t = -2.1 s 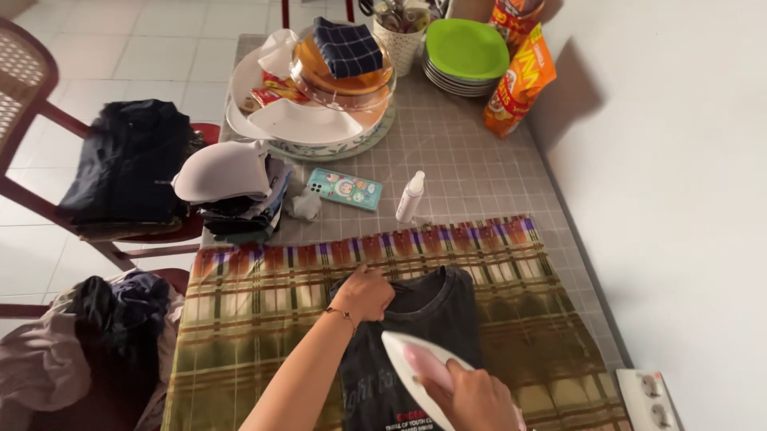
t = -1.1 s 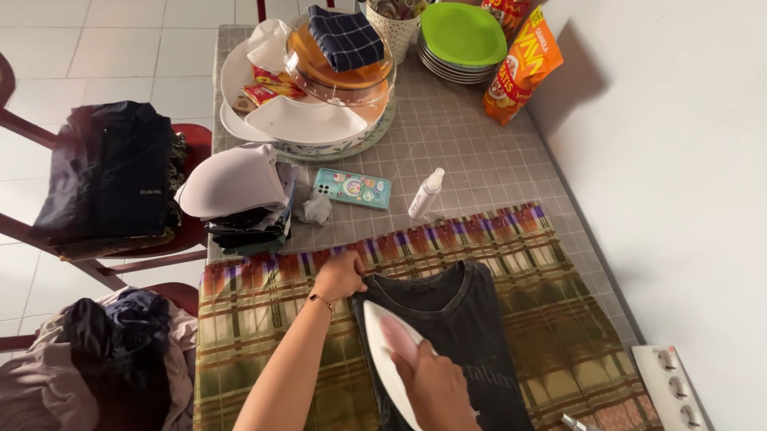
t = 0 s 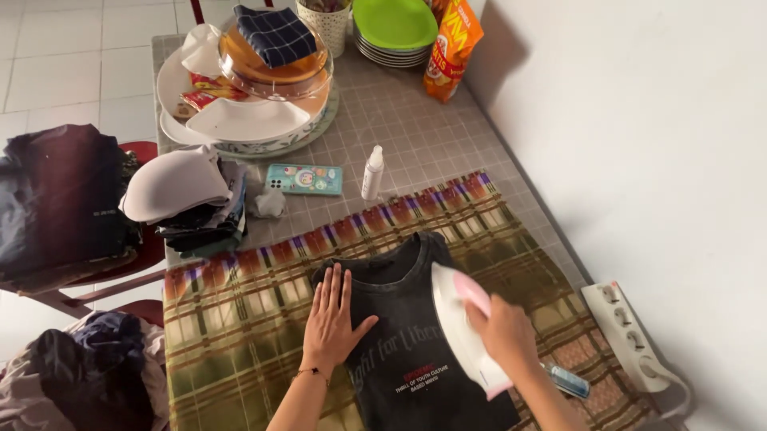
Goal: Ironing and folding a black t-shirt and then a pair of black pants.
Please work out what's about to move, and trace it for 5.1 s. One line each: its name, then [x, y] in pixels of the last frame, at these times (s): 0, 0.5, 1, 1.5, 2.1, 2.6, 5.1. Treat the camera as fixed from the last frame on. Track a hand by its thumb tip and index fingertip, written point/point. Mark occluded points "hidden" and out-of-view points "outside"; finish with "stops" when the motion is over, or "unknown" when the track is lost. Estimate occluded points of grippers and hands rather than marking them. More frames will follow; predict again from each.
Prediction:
white and pink iron: [467, 329] [461, 332] [467, 397] outside outside [517, 430] hidden
left hand: [377, 317]/[346, 270] [384, 328]/[363, 291] [342, 360]/[338, 329] [320, 367]/[328, 357] [340, 387]/[350, 376] outside/[374, 425] unknown
right hand: [464, 305]/[485, 312] [457, 306]/[478, 308] [468, 383]/[478, 379] outside outside [502, 411]/[518, 401] unknown

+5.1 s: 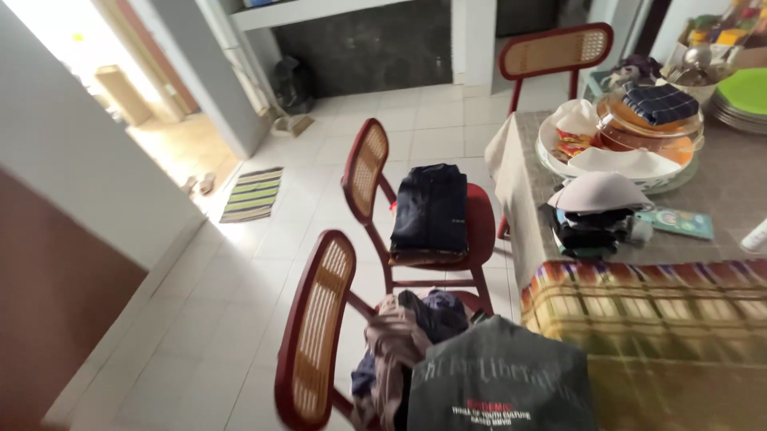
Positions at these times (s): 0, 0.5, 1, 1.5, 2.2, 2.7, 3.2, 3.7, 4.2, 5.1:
black printed t-shirt: hidden [463, 285] [454, 229] [454, 217] [532, 234] stops
black pants: [406, 326] [406, 326] [406, 326] [406, 326] [416, 339] [447, 378] outside outside outside outside
mauve garment: [393, 353] hidden hidden hidden [367, 341] [371, 328] [412, 370] stops

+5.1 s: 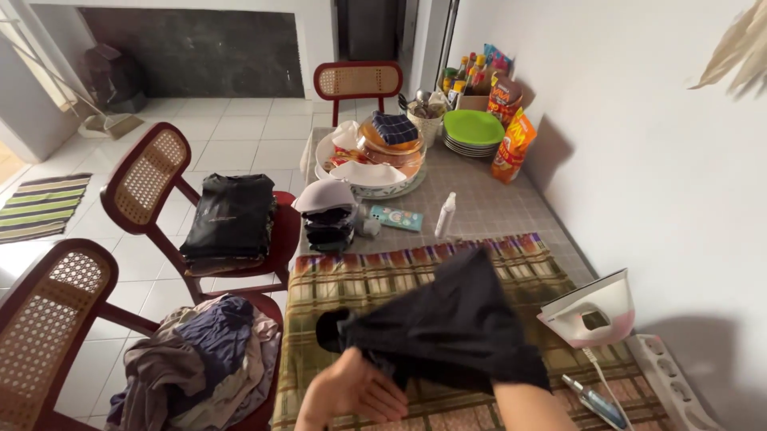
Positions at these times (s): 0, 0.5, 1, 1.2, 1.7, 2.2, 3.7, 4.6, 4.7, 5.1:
black pants: [437, 329] [395, 345] [447, 342] [450, 316] [414, 366] [400, 371] [450, 296] [572, 262] [570, 267] [423, 355]
left hand: [359, 339]/[390, 365] [329, 323]/[352, 310] [374, 323]/[384, 324] [348, 318]/[365, 324] [357, 389]/[355, 370] [319, 320]/[323, 304] [392, 243]/[366, 226] [455, 194]/[452, 186] [441, 204]/[440, 195] [334, 353]/[326, 362]
right hand: [444, 294]/[444, 277] [396, 372]/[386, 344] [583, 282]/[568, 283] [592, 281]/[576, 278] [437, 364]/[436, 321] [460, 358]/[465, 359] [548, 236]/[548, 218] [706, 258]/[689, 222] [679, 283]/[653, 248] outside

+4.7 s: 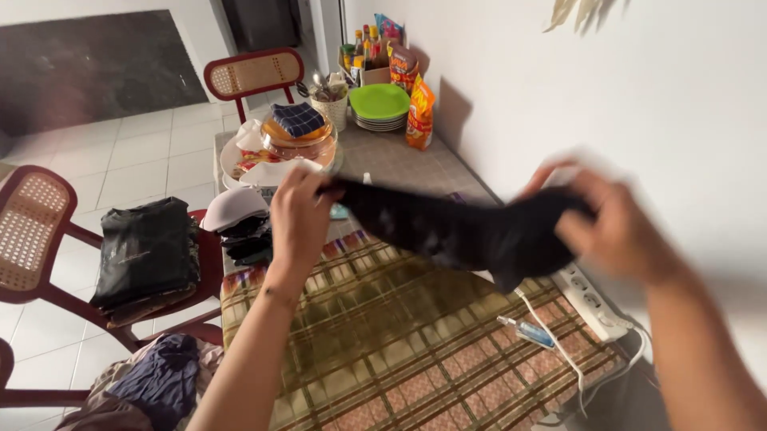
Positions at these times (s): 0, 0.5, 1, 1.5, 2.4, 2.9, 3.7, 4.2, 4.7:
white and pink iron: [519, 253] [519, 253] [519, 253] [519, 253] [519, 253] [519, 253] [519, 253] [519, 253] [497, 242]
black pants: [467, 230] [369, 344] [355, 332] [377, 338] [396, 333] [393, 334] [399, 332] [396, 336] [388, 340]
small blue spray bottle: [530, 333] [530, 333] [530, 333] [507, 323] [501, 283] [581, 284] [518, 267] [530, 317] [520, 334]
left hand: [334, 196]/[331, 187] [284, 368]/[278, 378] [290, 360]/[268, 373] [325, 430]/[284, 421] [315, 419]/[293, 418] [486, 327]/[472, 313] [330, 305]/[336, 318] [328, 292]/[332, 297] [386, 364]/[334, 342]
right hand: [554, 224]/[526, 197] outside outside [509, 340]/[514, 322] [481, 293]/[475, 265] [564, 296]/[568, 269] [488, 287]/[489, 261] [524, 341]/[512, 304] [508, 248]/[507, 237]

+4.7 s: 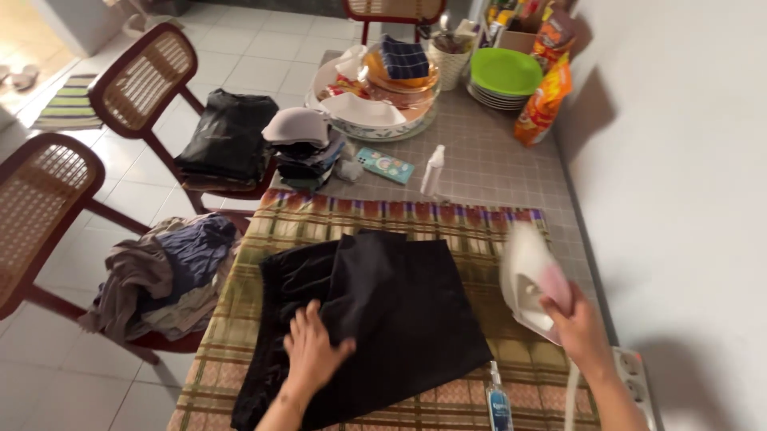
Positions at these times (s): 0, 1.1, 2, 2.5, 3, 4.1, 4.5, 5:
white and pink iron: [535, 283] [391, 354] [464, 310] [437, 299] [446, 289] [425, 260] [418, 260] [382, 259]
black pants: [366, 323] [357, 315] [364, 319] [369, 301] [365, 288] [363, 290] [370, 300] [356, 294]
left hand: [352, 344]/[313, 298] [254, 413]/[250, 395] [257, 409]/[245, 395] [384, 241]/[383, 225] [376, 238]/[381, 229] [360, 268]/[350, 238] [378, 327]/[375, 318] [269, 272]/[276, 259]
right hand: [542, 296]/[550, 283] [362, 383]/[382, 355] [435, 307]/[461, 294] [426, 266]/[451, 266] [434, 248]/[457, 256] [393, 245]/[410, 234] [394, 258]/[403, 241] [352, 259]/[368, 243]

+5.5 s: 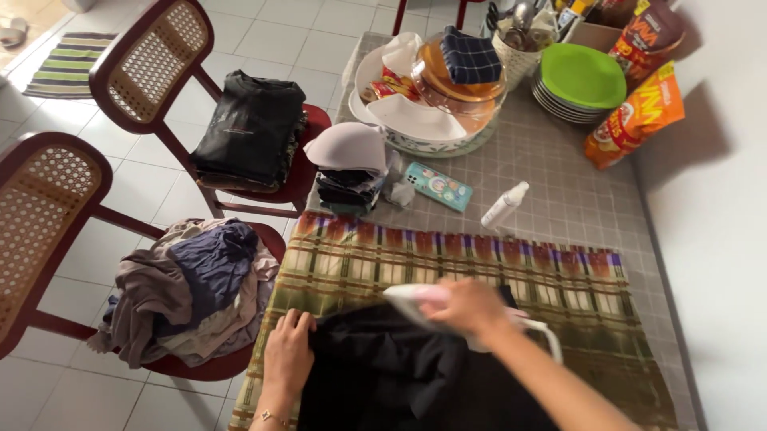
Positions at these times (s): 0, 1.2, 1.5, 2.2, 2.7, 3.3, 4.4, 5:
white and pink iron: [449, 311] [614, 359] [616, 355] [616, 355] [616, 355] [616, 355] [606, 352] [394, 362]
black pants: [413, 377] [444, 403] [428, 397] [425, 388] [425, 368] [432, 387] stops
left hand: [302, 344]/[311, 327] [433, 325]/[422, 303] [409, 394]/[384, 379] [466, 383]/[471, 375] [449, 343]/[449, 319] [467, 392]/[464, 353] [385, 375]/[374, 338] [316, 350]/[301, 317]
right hand: [425, 310]/[445, 295] [583, 313]/[615, 300] [456, 323]/[418, 301] [530, 400]/[558, 374] [566, 427]/[567, 419] [471, 400]/[478, 397] [601, 337]/[658, 332] [367, 358]/[391, 349]

